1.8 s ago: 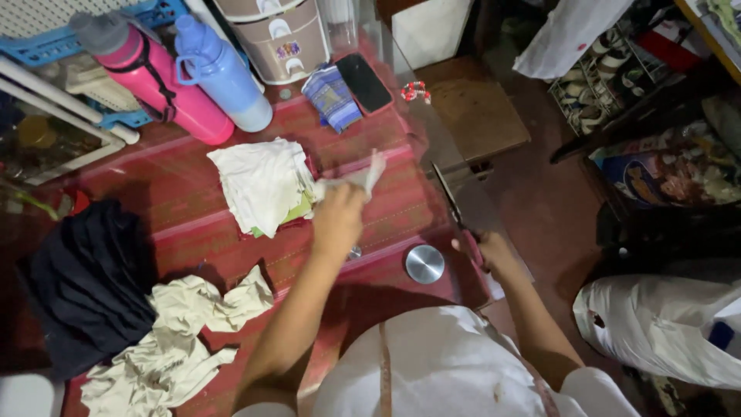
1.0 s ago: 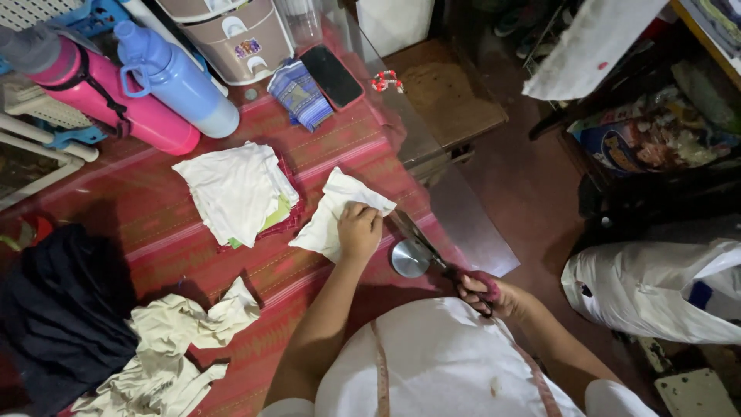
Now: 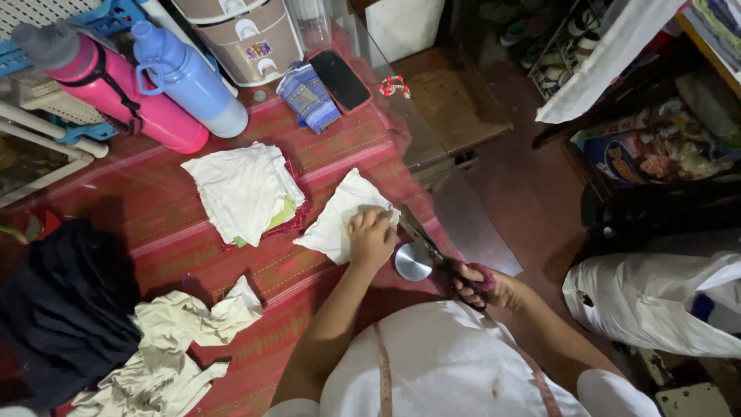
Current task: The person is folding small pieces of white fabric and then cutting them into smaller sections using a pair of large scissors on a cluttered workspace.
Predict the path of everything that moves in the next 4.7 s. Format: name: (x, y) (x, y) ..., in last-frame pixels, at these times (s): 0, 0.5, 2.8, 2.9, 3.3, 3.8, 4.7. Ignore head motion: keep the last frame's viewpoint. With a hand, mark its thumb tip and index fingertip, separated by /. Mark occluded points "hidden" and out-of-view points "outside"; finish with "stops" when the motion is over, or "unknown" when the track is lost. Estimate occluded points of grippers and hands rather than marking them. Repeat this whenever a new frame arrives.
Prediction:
large scissors with dark red handle: (440, 259) (439, 257) hidden hidden (419, 244) (415, 231) (400, 219)

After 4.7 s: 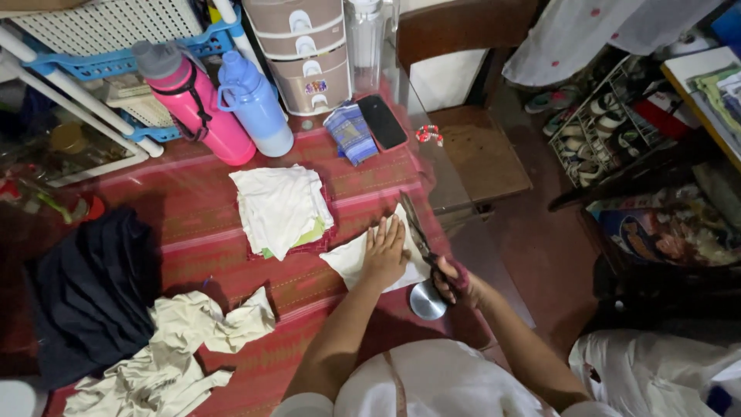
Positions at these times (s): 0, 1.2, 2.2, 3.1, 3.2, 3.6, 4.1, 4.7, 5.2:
large scissors with dark red handle: (428, 255) (447, 243) (435, 233) (434, 252) stops
small white fabric piece: (373, 256) (378, 264) (405, 265) (411, 247) (401, 241) (355, 260) (378, 261) (258, 191) (274, 190)
left hand: (408, 254)/(403, 221) (364, 260)/(383, 234) (306, 240)/(298, 228) (299, 219)/(298, 217) (320, 221)/(326, 229) (320, 243)/(345, 225) (335, 274)/(345, 254) (267, 229)/(266, 221) (296, 225)/(297, 220)
right hand: (438, 252)/(442, 282) (457, 273)/(460, 262) (413, 246)/(407, 246) (415, 226)/(402, 229) (399, 229)/(391, 225) (357, 305)/(341, 305) (347, 245)/(342, 247) (274, 155)/(270, 149) (290, 169)/(266, 164)

